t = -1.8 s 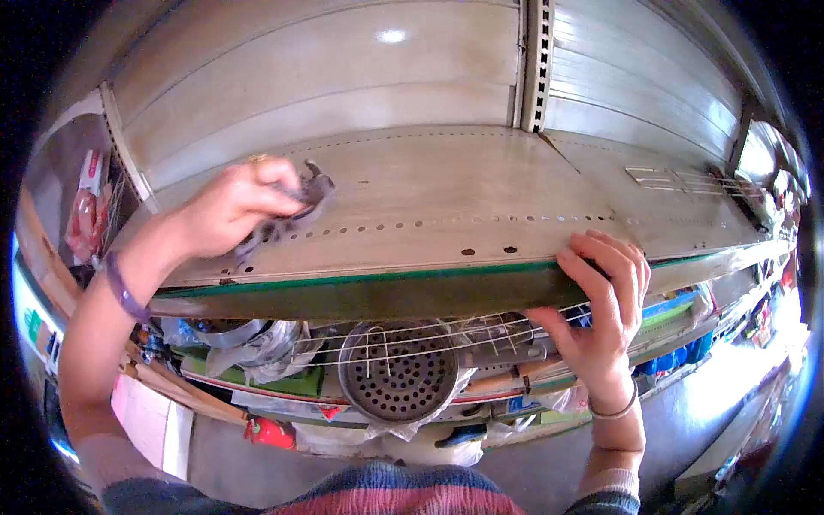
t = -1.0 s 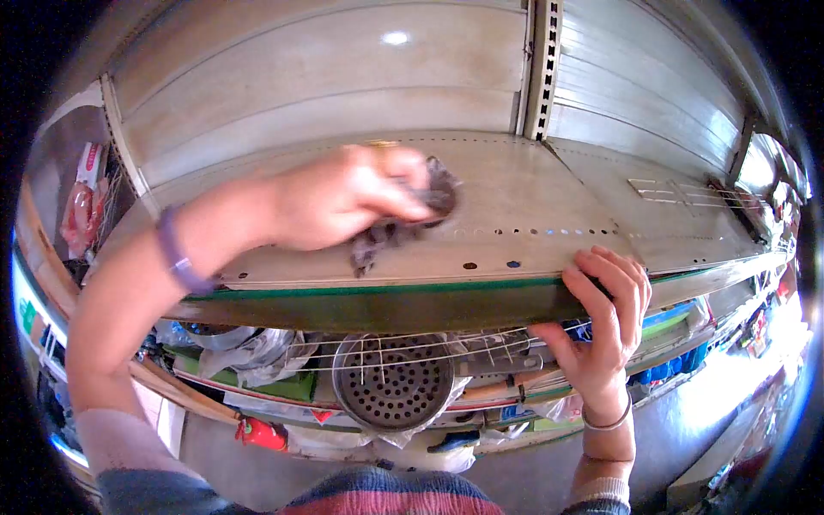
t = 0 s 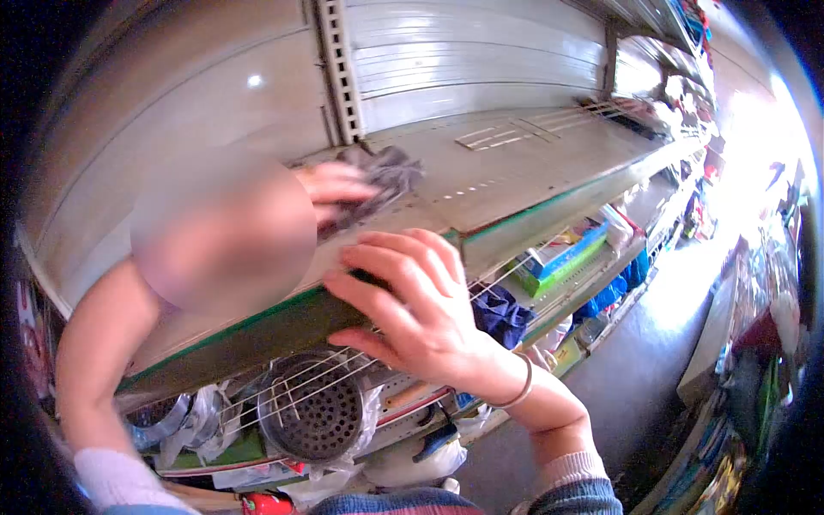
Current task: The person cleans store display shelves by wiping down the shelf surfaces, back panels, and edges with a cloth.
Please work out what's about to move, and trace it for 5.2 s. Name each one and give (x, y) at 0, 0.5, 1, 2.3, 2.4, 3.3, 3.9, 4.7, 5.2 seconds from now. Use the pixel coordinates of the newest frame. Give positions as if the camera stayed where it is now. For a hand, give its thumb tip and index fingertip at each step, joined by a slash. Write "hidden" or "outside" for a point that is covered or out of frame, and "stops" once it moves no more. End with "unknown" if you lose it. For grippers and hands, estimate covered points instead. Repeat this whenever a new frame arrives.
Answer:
grey cleaning cloth: (376, 180) (465, 138) (493, 175) (598, 133) (594, 134) (572, 136) (631, 133) (643, 136) (660, 142)
white wire shelf guard: (534, 127) (534, 127) (527, 125) (529, 83) (526, 86) (606, 110) stops
left hand: (326, 216)/(366, 195) (429, 122)/(455, 113) (470, 190)/(485, 167) (609, 134)/(607, 128) (601, 135)/(599, 128) (569, 139)/(571, 131) (633, 135)/(634, 130) (644, 136)/(644, 132) (654, 141)/(662, 140)
right hand: (350, 340)/(341, 279) (574, 230)/(588, 198) (603, 127)/(585, 102) (623, 100)/(619, 91) (623, 108)/(619, 97) (649, 177)/(647, 153) (673, 141)/(671, 123) (664, 136)/(658, 122) (665, 136)/(659, 122)

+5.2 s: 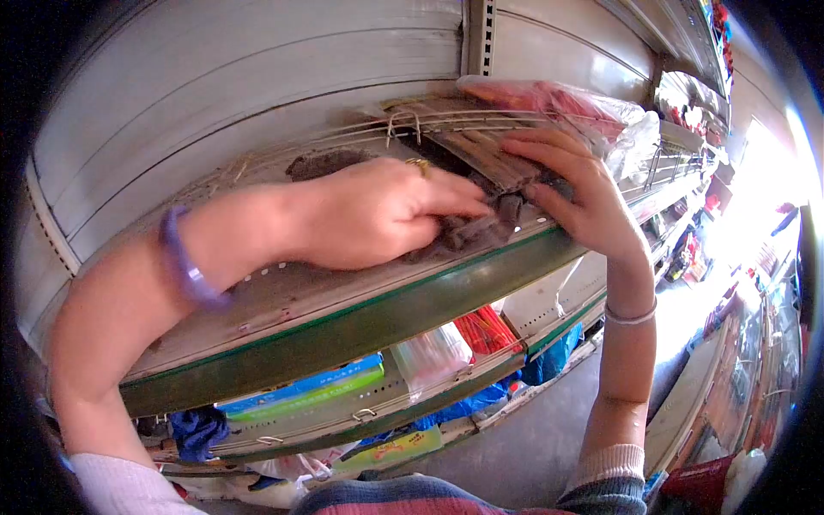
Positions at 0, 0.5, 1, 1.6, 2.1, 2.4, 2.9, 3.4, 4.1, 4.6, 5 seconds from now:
grey cleaning cloth: (457, 229) (531, 236) (542, 215) (368, 277) (285, 268) (372, 250) (370, 250) (154, 268) (241, 270) (139, 284) (114, 268)
left hand: (406, 236)/(481, 218) (491, 243)/(528, 221) (494, 224)/(538, 209) (321, 281)/(403, 253) (266, 296)/(323, 265) (316, 261)/(388, 240) (307, 249)/(380, 233) (140, 226)/(168, 196) (105, 435)/(75, 392) (89, 404)/(81, 390) (90, 407)/(80, 390)
right hand: (534, 190)/(515, 146) (544, 163)/(525, 133) (645, 168)/(622, 138) (629, 249)/(625, 207) (610, 279)/(610, 228) (591, 303)/(592, 249) (593, 337)/(595, 289) (577, 354)/(580, 268) (225, 247)/(229, 207) (133, 266)/(128, 244) (120, 264)/(103, 258)

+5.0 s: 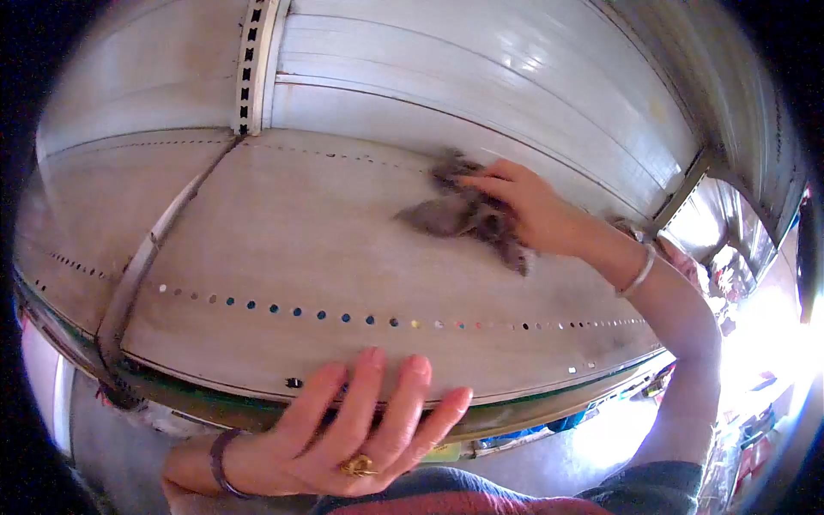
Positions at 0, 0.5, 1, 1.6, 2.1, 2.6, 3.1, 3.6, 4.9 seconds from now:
grey cleaning cloth: (466, 212) (479, 150) (305, 276) (297, 250) (381, 181) (307, 239) (202, 190) (158, 241) (304, 285)
left hand: (415, 419)/(450, 394) (412, 426)/(448, 393) (413, 426)/(445, 394) (417, 430)/(446, 394) (416, 428)/(443, 392) (410, 429)/(442, 394) (403, 439)/(435, 396) stops
right hand: (484, 218)/(445, 183) (502, 157)/(474, 130) (362, 284)/(304, 265) (342, 220)/(315, 212) (376, 192)/(355, 181) (330, 236)/(294, 226) (247, 199)/(199, 201) (229, 247)/(163, 266) (398, 319)/(321, 330)

